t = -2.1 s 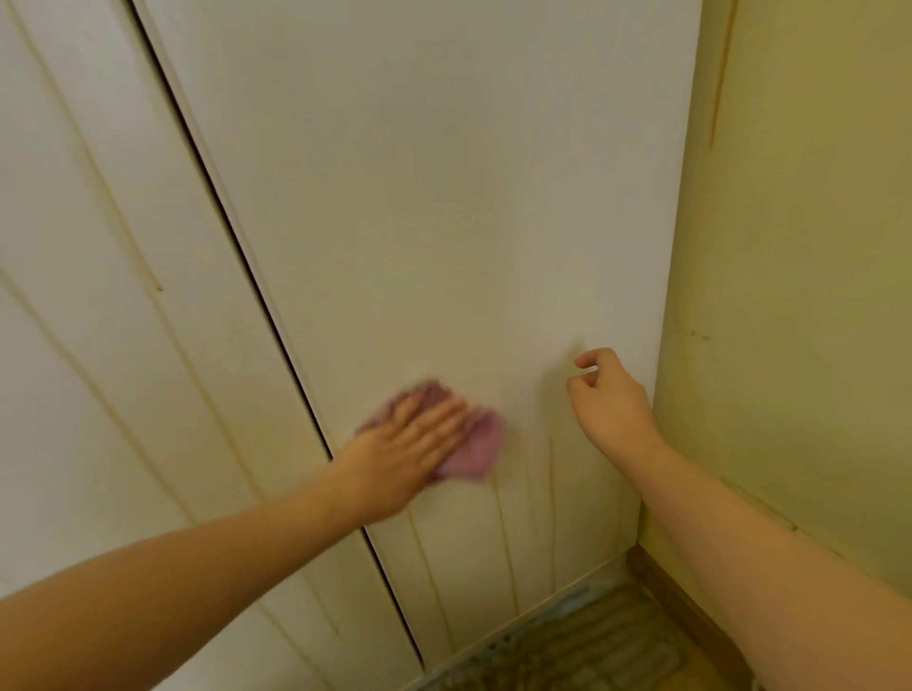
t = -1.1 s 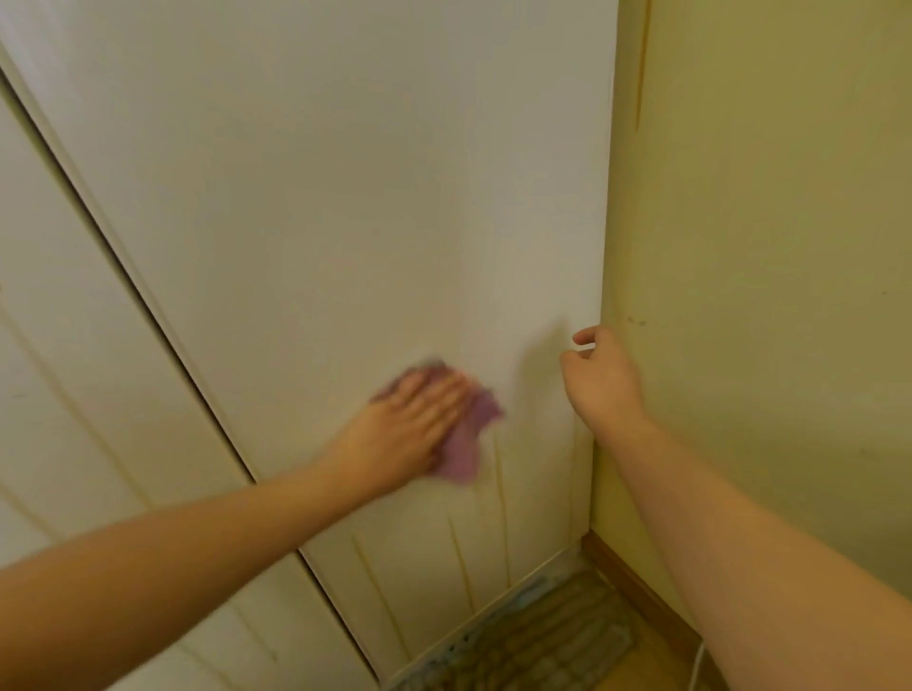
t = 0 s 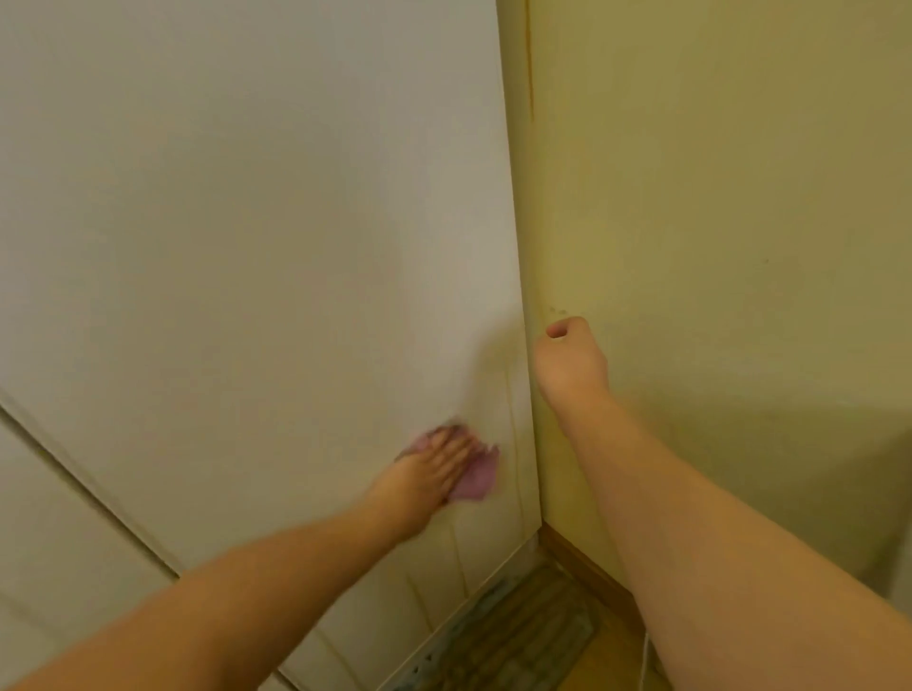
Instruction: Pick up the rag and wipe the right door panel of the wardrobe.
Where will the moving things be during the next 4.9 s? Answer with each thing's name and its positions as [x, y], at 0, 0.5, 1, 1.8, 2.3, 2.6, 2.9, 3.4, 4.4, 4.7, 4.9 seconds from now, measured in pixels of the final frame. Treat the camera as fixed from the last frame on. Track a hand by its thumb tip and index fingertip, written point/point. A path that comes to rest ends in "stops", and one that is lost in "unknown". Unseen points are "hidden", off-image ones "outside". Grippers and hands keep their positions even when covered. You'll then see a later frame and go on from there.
purple cleaning rag: [459, 463] [500, 447] [504, 433] [492, 411] [507, 463] [515, 489] [522, 511] [495, 548] [516, 526] [510, 537] [507, 543]
left hand: [443, 476]/[472, 433] [495, 460]/[524, 418] [502, 444]/[527, 401] [498, 439]/[517, 400] unknown
right hand: [548, 341]/[546, 329] [573, 337]/[574, 326] [583, 343]/[584, 337] [525, 478]/[534, 474] [566, 522]/[570, 516] [555, 548]/[557, 545] [563, 588]/[565, 586] [559, 581]/[558, 580] [541, 594]/[550, 592] [558, 613]/[567, 610] [528, 612]/[538, 605]

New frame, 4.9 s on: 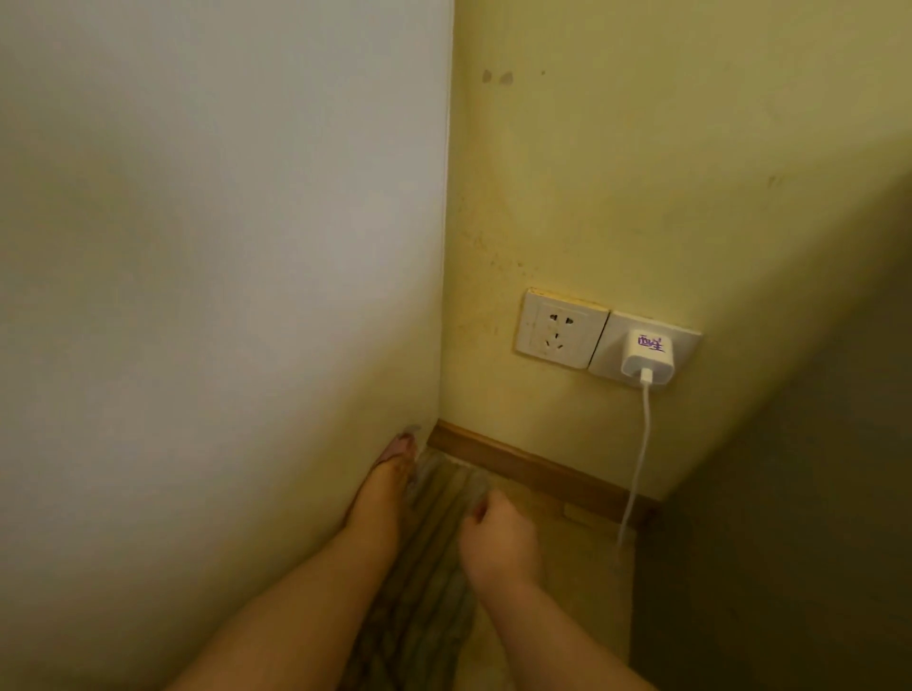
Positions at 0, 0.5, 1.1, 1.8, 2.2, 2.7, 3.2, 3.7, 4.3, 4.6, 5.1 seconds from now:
purple cleaning rag: [400, 452] [342, 517] [301, 618] [293, 631] [287, 648] [277, 676] [183, 537] [134, 535] [309, 664] [365, 520] [337, 582]
left hand: [407, 498]/[421, 448] [365, 561]/[399, 494] [304, 655]/[294, 599] outside/[314, 677] unknown
right hand: [474, 510]/[476, 499] [444, 572]/[444, 557] [475, 683]/[462, 688] [453, 632]/[444, 625] [438, 644]/[431, 633] [431, 639]/[425, 634] [432, 597]/[430, 599] [431, 600]/[423, 602] [447, 612]/[439, 608] [463, 589]/[461, 589] [450, 608]/[446, 608]

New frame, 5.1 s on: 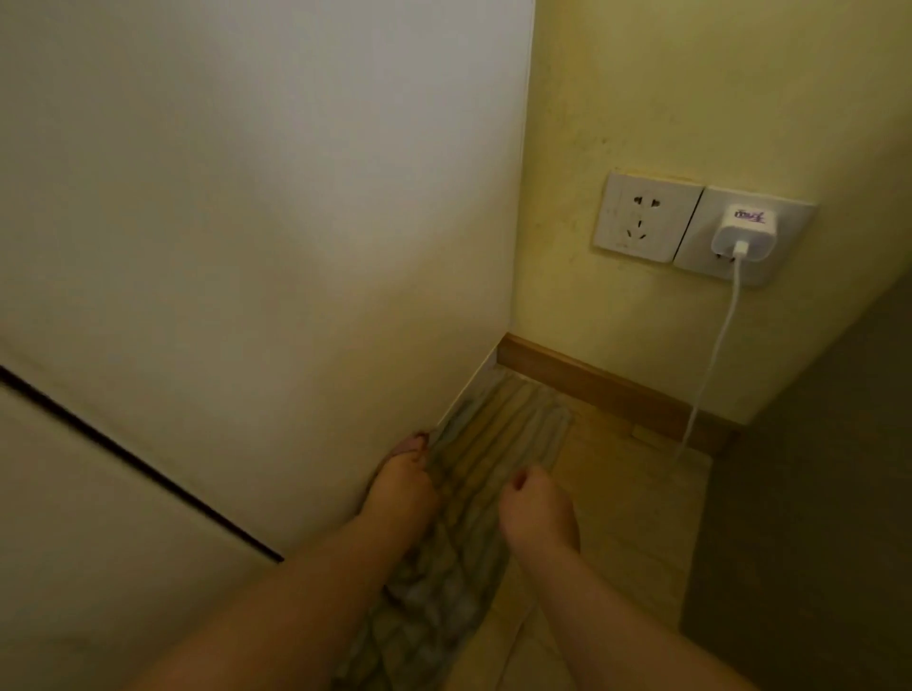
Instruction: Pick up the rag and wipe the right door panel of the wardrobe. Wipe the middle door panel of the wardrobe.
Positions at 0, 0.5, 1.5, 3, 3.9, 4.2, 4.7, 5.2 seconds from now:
purple cleaning rag: [410, 452] [424, 473] hidden hidden hidden hidden hidden hidden
left hand: [442, 498]/[445, 466] [421, 434]/[423, 440] unknown
right hand: [511, 474]/[507, 478] [468, 449]/[465, 460] unknown

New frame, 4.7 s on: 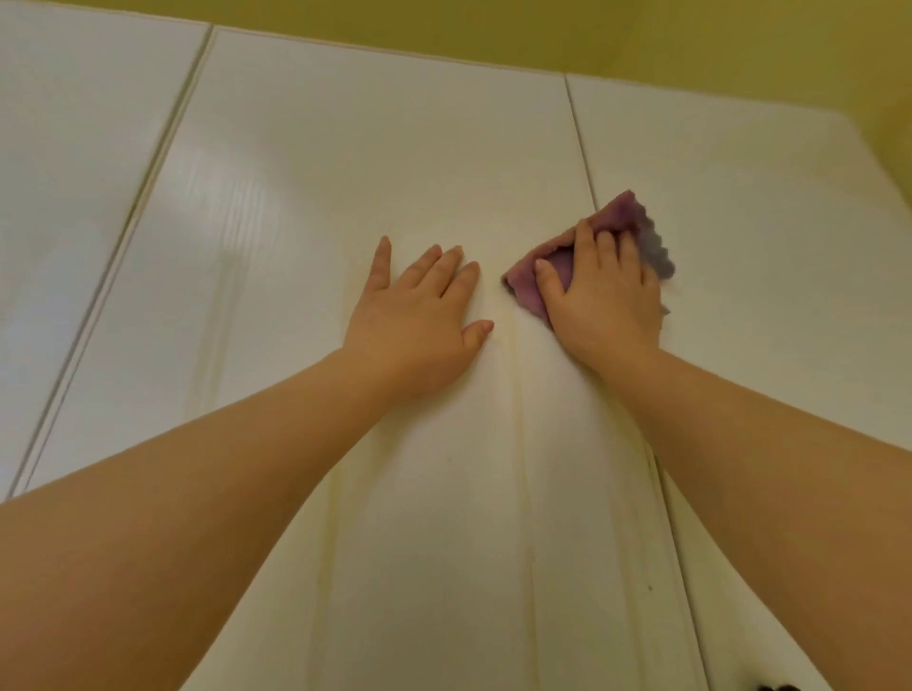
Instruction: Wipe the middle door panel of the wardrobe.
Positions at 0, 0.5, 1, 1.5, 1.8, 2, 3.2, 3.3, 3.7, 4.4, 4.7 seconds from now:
purple cleaning rag: [587, 256] [515, 274] [538, 224] [560, 215] [570, 214] [447, 233] [355, 184] [241, 228] [271, 178] [201, 269] [188, 292]
left hand: [488, 309]/[473, 246] [487, 298]/[477, 247] [480, 293]/[475, 245] [482, 300]/[475, 247] [404, 247]/[403, 188] [340, 238]/[334, 226] [165, 264]/[172, 211] [166, 262]/[174, 209] [153, 283]/[173, 229] [131, 307]/[147, 243] [134, 311]/[143, 246]
right hand: [540, 258]/[584, 211] [494, 289]/[481, 271] [506, 234]/[501, 211] [527, 221]/[532, 196] [538, 217]/[552, 191] [426, 246]/[419, 197] [311, 195]/[315, 172] [216, 242]/[193, 210] [233, 191]/[233, 158] [174, 294]/[152, 258] [144, 330]/[138, 301]

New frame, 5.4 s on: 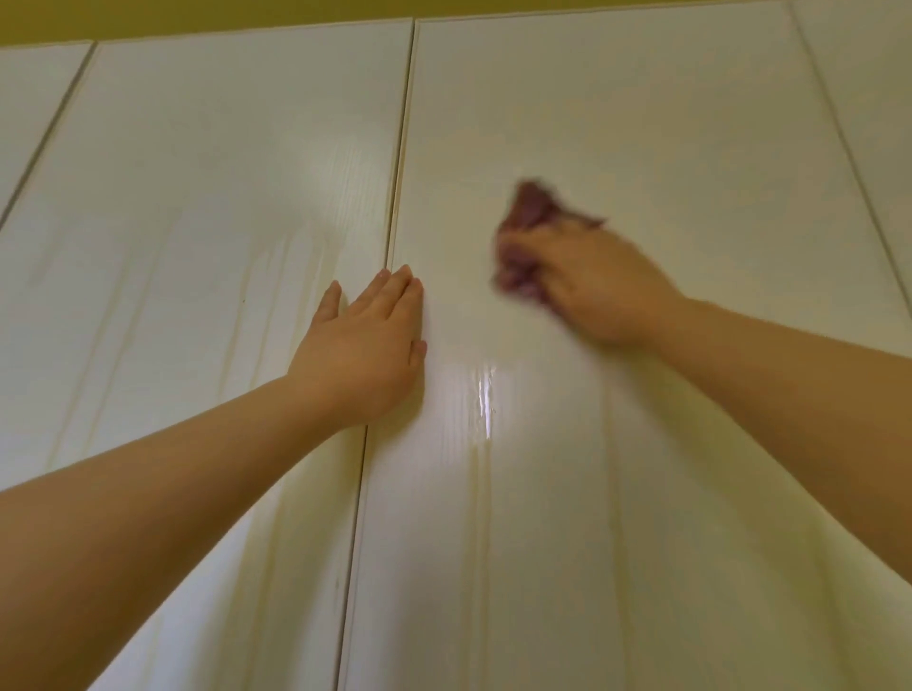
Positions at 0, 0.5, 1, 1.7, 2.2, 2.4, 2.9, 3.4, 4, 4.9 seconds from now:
purple cleaning rag: [536, 242] [571, 305] [697, 245] [724, 301] [845, 252] [718, 346] [629, 324] [517, 308] [489, 274] [538, 287]
left hand: [419, 324]/[413, 262] [481, 290]/[475, 247] [485, 295]/[473, 250] [549, 290]/[527, 243] [554, 293]/[529, 245] [556, 291]/[528, 245] [427, 310]/[420, 254] [403, 369]/[398, 302] [388, 376]/[390, 299] [384, 395]/[383, 317]
right hand: [519, 263]/[491, 257] [569, 330]/[522, 290] [687, 268]/[655, 229] [738, 329]/[690, 279] [823, 267]/[797, 222] [720, 382]/[666, 330] [622, 350]/[587, 304] [488, 346]/[473, 291] [456, 303]/[445, 254] [508, 315]/[492, 269]

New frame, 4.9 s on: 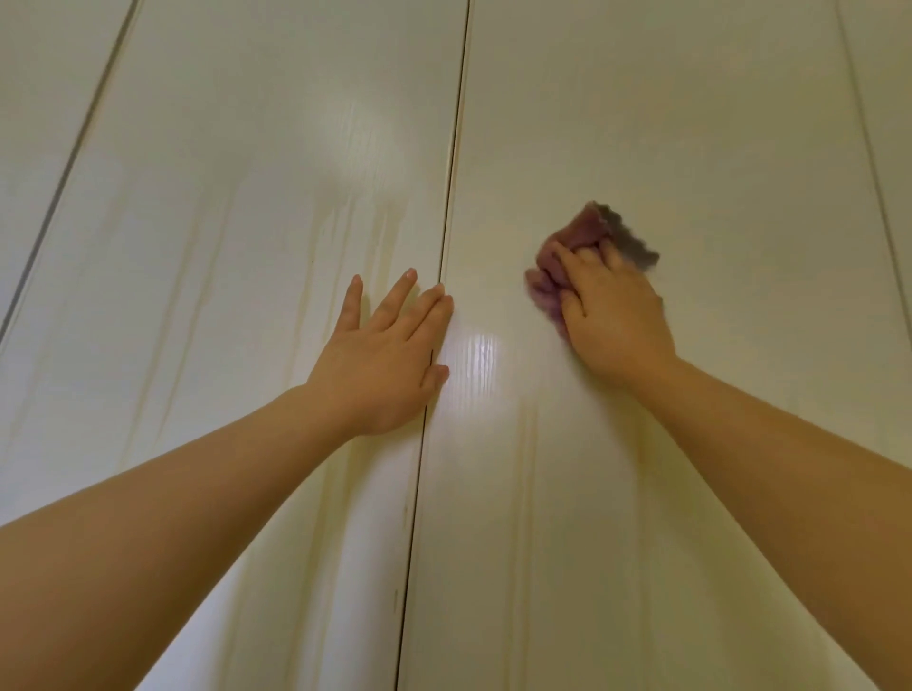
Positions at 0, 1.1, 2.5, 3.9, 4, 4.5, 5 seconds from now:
purple cleaning rag: [584, 261] [543, 383] [769, 346] [869, 318] [844, 360] [860, 359] [886, 381]
left hand: [447, 348]/[446, 279] [454, 361]/[441, 298] [690, 396]/[660, 313] [772, 411]/[730, 323] [772, 411]/[729, 324] [742, 395]/[721, 326] [762, 468]/[719, 404]
right hand: [556, 284]/[541, 241] [539, 419]/[511, 377] [727, 383]/[724, 319] [829, 343]/[838, 280] [808, 393]/[804, 329] [839, 385]/[826, 326] [872, 403]/[830, 358]

